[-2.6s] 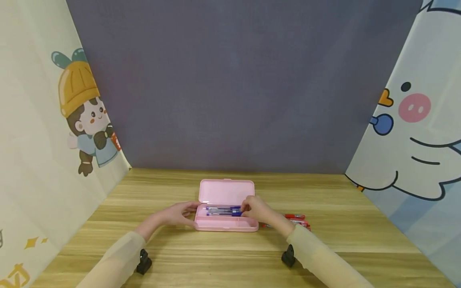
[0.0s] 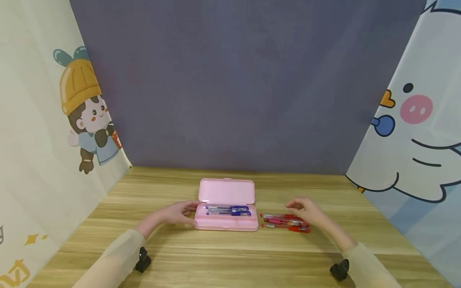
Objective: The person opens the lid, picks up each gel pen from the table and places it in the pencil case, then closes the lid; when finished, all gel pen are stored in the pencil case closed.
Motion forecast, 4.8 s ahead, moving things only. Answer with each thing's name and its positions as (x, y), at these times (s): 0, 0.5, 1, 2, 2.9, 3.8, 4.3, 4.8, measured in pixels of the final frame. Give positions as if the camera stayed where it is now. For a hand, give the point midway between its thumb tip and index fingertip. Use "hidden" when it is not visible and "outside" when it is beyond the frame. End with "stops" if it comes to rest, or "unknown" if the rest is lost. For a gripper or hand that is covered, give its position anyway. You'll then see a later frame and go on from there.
red-capped gel pen: (282, 215) (283, 216) (282, 215) (276, 208) (252, 205) (229, 212) stops
right hand: (290, 210) (295, 215) (296, 217) (294, 212) (270, 207) (246, 212) stops

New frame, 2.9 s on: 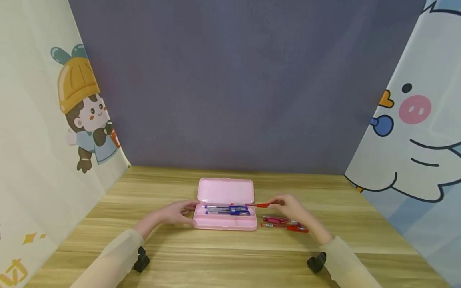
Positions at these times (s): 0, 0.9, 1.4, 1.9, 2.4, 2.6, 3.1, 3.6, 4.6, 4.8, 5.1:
red-capped gel pen: (251, 205) (228, 211) (226, 213) (227, 213) (228, 214) stops
right hand: (269, 207) (245, 211) (242, 214) (245, 214) (245, 216) (245, 216) (245, 214) (258, 203) (290, 211) (294, 215) (296, 218)

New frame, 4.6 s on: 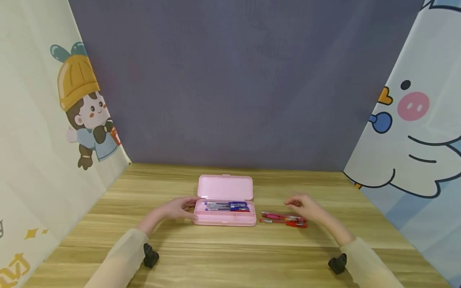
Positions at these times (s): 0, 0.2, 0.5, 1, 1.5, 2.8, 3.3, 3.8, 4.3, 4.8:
clear gel pen with red clip: (282, 215) (282, 215) (282, 215) (283, 216) (281, 213) (277, 204) (265, 201) (249, 199) (236, 200) (227, 201)
right hand: (289, 207) (293, 211) (295, 214) (294, 217) (294, 218) (289, 206) (276, 203) (263, 201) (250, 201) (243, 201)

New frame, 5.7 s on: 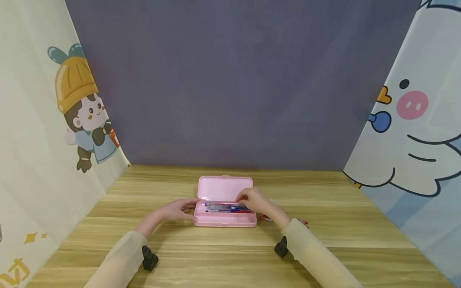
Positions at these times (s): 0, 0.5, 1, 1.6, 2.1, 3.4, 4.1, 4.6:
right hand: (239, 204) (240, 206) (240, 204) (248, 198) (261, 196) (291, 211) (295, 220) (297, 221)

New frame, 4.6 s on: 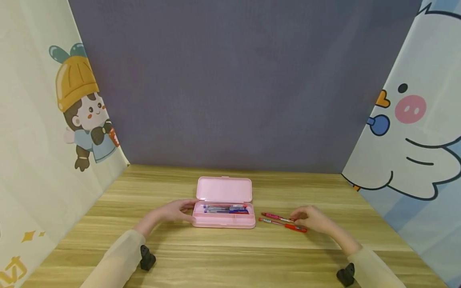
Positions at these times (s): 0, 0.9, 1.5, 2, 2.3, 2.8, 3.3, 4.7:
gel pen with magenta grip: (282, 219) (279, 212) (264, 204) (252, 204) (242, 203) (229, 205) (225, 206) (225, 207)
right hand: (295, 223) (292, 212) (281, 204) (268, 204) (259, 203) (244, 203) stops

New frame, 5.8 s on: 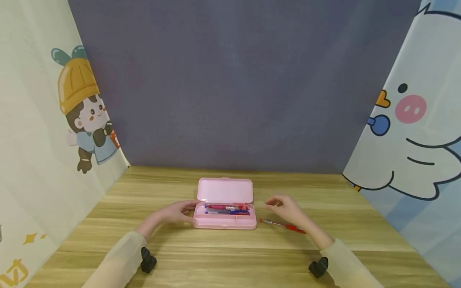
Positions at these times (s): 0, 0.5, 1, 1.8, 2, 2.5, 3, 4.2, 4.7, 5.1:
red-capped gel pen: (283, 226) (283, 226) (287, 224) (285, 222) (284, 222) (278, 215) (266, 209) (233, 207) (225, 209) (222, 211)
right hand: (268, 207) (282, 216) (293, 229) (298, 232) (298, 230) (293, 220) (282, 213) (250, 208) (241, 210) (239, 212)

